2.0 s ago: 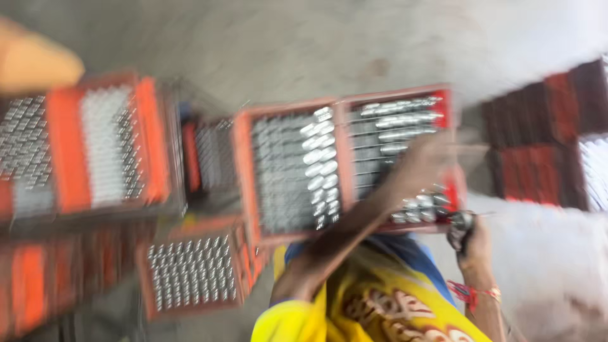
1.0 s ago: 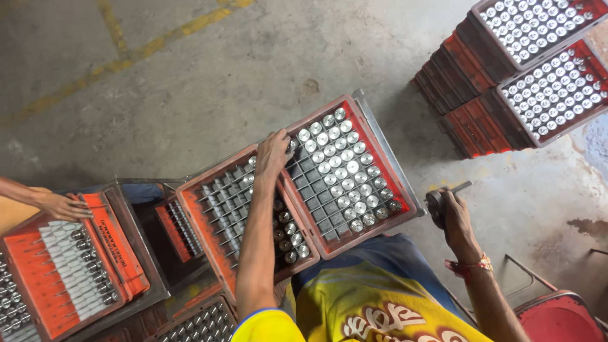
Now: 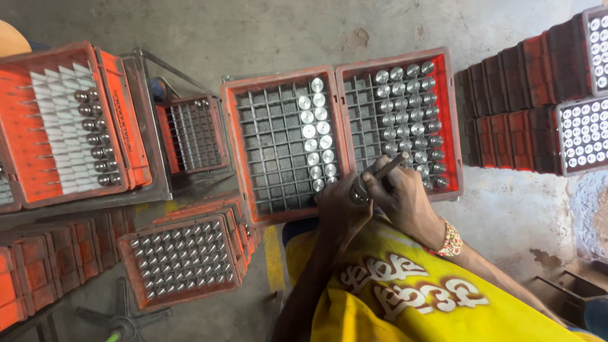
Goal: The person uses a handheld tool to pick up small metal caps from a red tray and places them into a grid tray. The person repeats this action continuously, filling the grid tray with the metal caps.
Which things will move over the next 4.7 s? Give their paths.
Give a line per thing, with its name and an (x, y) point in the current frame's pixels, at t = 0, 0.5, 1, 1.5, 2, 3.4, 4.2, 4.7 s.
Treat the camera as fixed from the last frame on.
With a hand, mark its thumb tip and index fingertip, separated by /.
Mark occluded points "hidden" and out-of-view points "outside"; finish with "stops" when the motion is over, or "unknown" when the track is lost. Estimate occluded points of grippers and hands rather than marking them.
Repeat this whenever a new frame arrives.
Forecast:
metal hand tool with handle: (375, 178) (447, 163) (490, 197) (488, 197) (470, 184) (430, 183) (463, 192) (465, 176)
cylindrical metal cap: (359, 195) (325, 161) (295, 90) (304, 90) stops
cylindrical metal cap: (395, 188) (395, 188) (395, 188) (399, 188) (396, 196) (325, 207) (312, 202) (312, 202)
left hand: (371, 186)/(363, 183) (330, 160)/(322, 155) (305, 101)/(300, 93) (393, 188)/(408, 182) (394, 208)/(399, 188) (337, 211)/(325, 198) (400, 190)/(406, 172) (402, 177)/(405, 165)
right hand: (369, 178)/(375, 185) (459, 153)/(447, 158) (515, 196)/(492, 190) (504, 192)/(488, 191) (480, 174)/(473, 177) (439, 172)/(428, 182) (474, 182)/(461, 182) (478, 166)/(466, 170)

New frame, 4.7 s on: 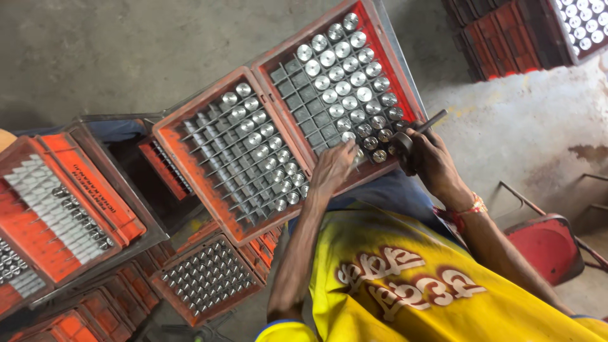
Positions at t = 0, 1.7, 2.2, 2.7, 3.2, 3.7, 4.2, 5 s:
metal hand tool with handle: (404, 144) (385, 142) (413, 149) (412, 146) (326, 176) (290, 206) (299, 210) (444, 89)
cylindrical metal cap: (355, 155) (273, 205) (272, 194) stops
cylindrical metal cap: (349, 138) (349, 138) (349, 138) (340, 153) (300, 205) (298, 213) (306, 215) (260, 192)
left hand: (354, 154)/(353, 142) (283, 204)/(269, 202) (326, 173)/(315, 157) (339, 163)/(335, 146) (310, 194)/(296, 203) (312, 212)/(306, 204) (323, 220)/(320, 208) (265, 190)/(252, 189)
right hand: (413, 129)/(404, 136) (390, 136)/(379, 142) (428, 133)/(416, 135) (420, 130)/(407, 139) (318, 180)/(317, 182) (283, 209)/(291, 210) (291, 215)/(298, 210) (471, 76)/(450, 84)

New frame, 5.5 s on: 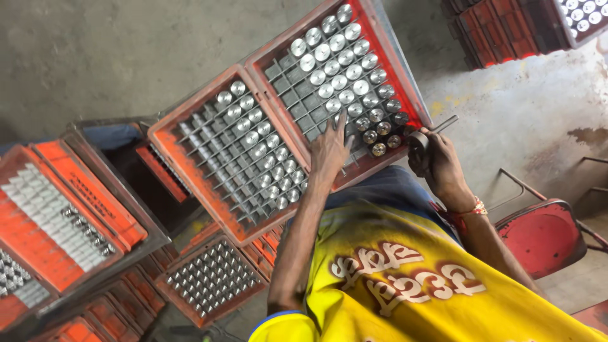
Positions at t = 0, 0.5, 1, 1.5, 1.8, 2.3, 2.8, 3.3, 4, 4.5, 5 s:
metal hand tool with handle: (420, 144) (403, 129) (311, 182) (389, 111) (414, 126) (420, 138) (392, 142) (323, 189) (372, 139) (425, 132) (426, 131)
cylindrical metal cap: (341, 118) (311, 164) (319, 187) (262, 177) (250, 179) (259, 169) stops
cylindrical metal cap: (333, 105) (333, 105) (333, 105) (333, 105) (333, 105) (333, 105) (322, 170) (323, 195) (266, 176) (249, 158) (249, 158)
left hand: (348, 137)/(337, 113) (337, 157)/(326, 153) (331, 184)/(326, 180) (269, 176)/(248, 171) (257, 174)/(249, 171) (334, 118)/(333, 98) (340, 156)/(332, 163) (343, 193)/(331, 185) (283, 177)/(273, 179) (286, 138)/(275, 126) (325, 111)/(319, 94)
right hand: (430, 127)/(417, 138) (410, 118)/(402, 122) (307, 184)/(313, 183) (396, 99)/(388, 110) (428, 105)/(416, 119) (430, 123)/(417, 133) (397, 127)/(389, 135) (320, 195)/(328, 186) (376, 127)/(365, 132) (442, 112)/(429, 123) (436, 115)/(424, 123)

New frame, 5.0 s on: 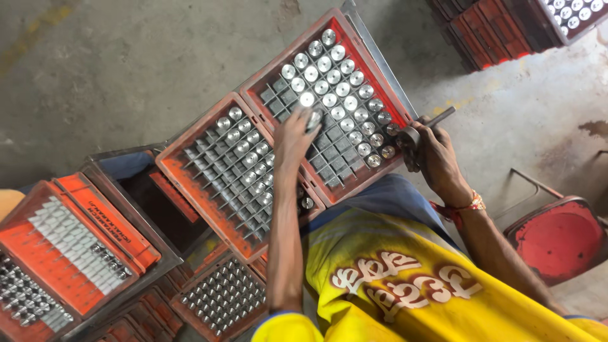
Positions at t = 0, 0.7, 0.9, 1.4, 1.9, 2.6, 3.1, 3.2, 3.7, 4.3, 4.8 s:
metal hand tool with handle: (409, 141) (317, 197) (313, 205) (401, 122) (420, 151) (350, 168) (314, 195) (316, 198) (304, 202) (410, 139) (425, 155)
cylindrical metal cap: (313, 119) (320, 205) (317, 212) (238, 172) (239, 169) (241, 165) stops
cylindrical metal cap: (307, 99) (307, 99) (307, 99) (307, 99) (308, 97) (307, 198) (302, 211) (300, 208) (295, 216) (224, 158) hidden
left hand: (316, 128)/(308, 112) (333, 197)/(323, 200) (338, 214)/(331, 207) (242, 173)/(230, 171) (312, 110)/(304, 91) (315, 192)/(310, 193) (303, 204)/(296, 210) (303, 199)/(296, 209) (306, 206)/(296, 206) (232, 156)/(222, 156) (294, 93)/(292, 76)
right hand: (418, 125)/(407, 133) (312, 200)/(319, 196) (311, 210)/(316, 206) (413, 107)/(409, 114) (430, 136)/(423, 143) (350, 162)/(349, 168) (306, 193)/(312, 201) (307, 196)/(311, 202) (302, 192)/(310, 196) (420, 123)/(412, 131) (432, 139)/(423, 151)

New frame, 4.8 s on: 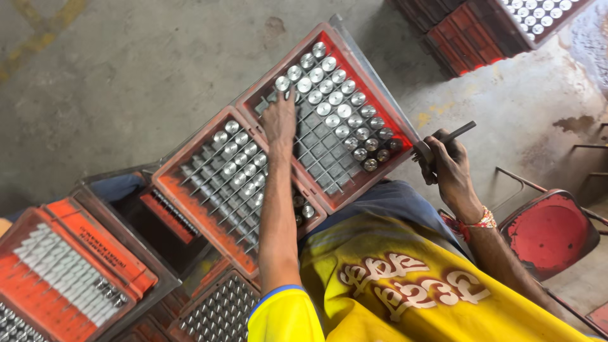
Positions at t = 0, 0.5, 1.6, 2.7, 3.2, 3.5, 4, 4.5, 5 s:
metal hand tool with handle: (427, 154) (398, 165) (414, 100) (449, 137) (429, 147) (360, 166) (315, 205) (431, 112) (439, 148)
cylindrical metal cap: (293, 96) (257, 198) (226, 183) hidden hidden (220, 158) stops
cylindrical metal cap: (282, 84) (282, 84) (282, 84) (283, 80) (252, 172) (325, 205) (320, 213) (238, 184) (212, 145)
left hand: (290, 104)/(288, 87) (273, 188)/(263, 181) (240, 179)/(223, 181) (279, 86)/(285, 71) (276, 156)/(262, 149) (339, 195)/(331, 203) (321, 204)/(323, 208) (249, 180)/(244, 180) (227, 158)/(222, 157)
right hand: (432, 137)/(425, 150) (397, 153)/(390, 161) (440, 83)/(416, 95) (463, 126)/(451, 133) (438, 136)/(426, 144) (359, 160)/(356, 166) (308, 210)/(314, 211) (449, 95)/(429, 104) (455, 134)/(438, 141)

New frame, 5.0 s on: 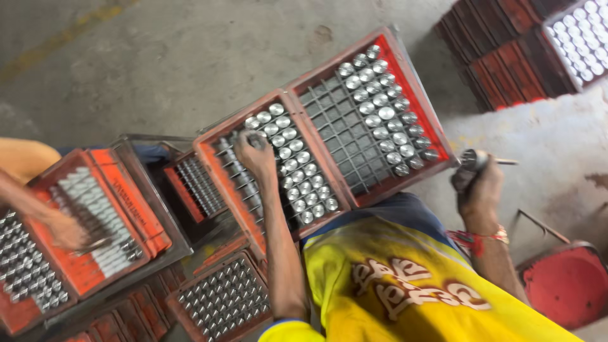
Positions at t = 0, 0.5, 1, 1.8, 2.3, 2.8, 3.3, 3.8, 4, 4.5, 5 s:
metal hand tool with handle: (474, 163) (474, 153) (426, 148) (342, 202) (401, 161) (467, 137) (452, 159) (431, 159) (401, 167) (339, 211) (425, 143)
cylindrical metal cap: (402, 169) (404, 169) (363, 170) (343, 214) (322, 221) (295, 225) (297, 223) (297, 223) (297, 223) (297, 223) hidden
cylindrical metal cap: (393, 158) (393, 158) (393, 158) (393, 158) (393, 158) (393, 158) (394, 159) (329, 212) (341, 206) (341, 222) (295, 214)
left hand: (266, 137)/(262, 135) (394, 172)/(404, 162) (384, 167)/(375, 172) (359, 222)/(358, 219) (334, 223)/(325, 215) (303, 222)/(298, 219) (387, 168)/(393, 153) (360, 206)/(351, 198) (358, 192)/(352, 201) (362, 225)/(358, 219) (307, 213)/(288, 209)
right hand: (492, 152)/(474, 156) (489, 137)/(471, 147) (429, 137)/(422, 146) (335, 203)/(341, 204) (408, 159)/(399, 159) (490, 122)/(471, 132) (465, 147)/(453, 151) (438, 145)/(424, 155) (399, 164)/(393, 168) (336, 218)/(341, 218) (440, 130)/(425, 137)

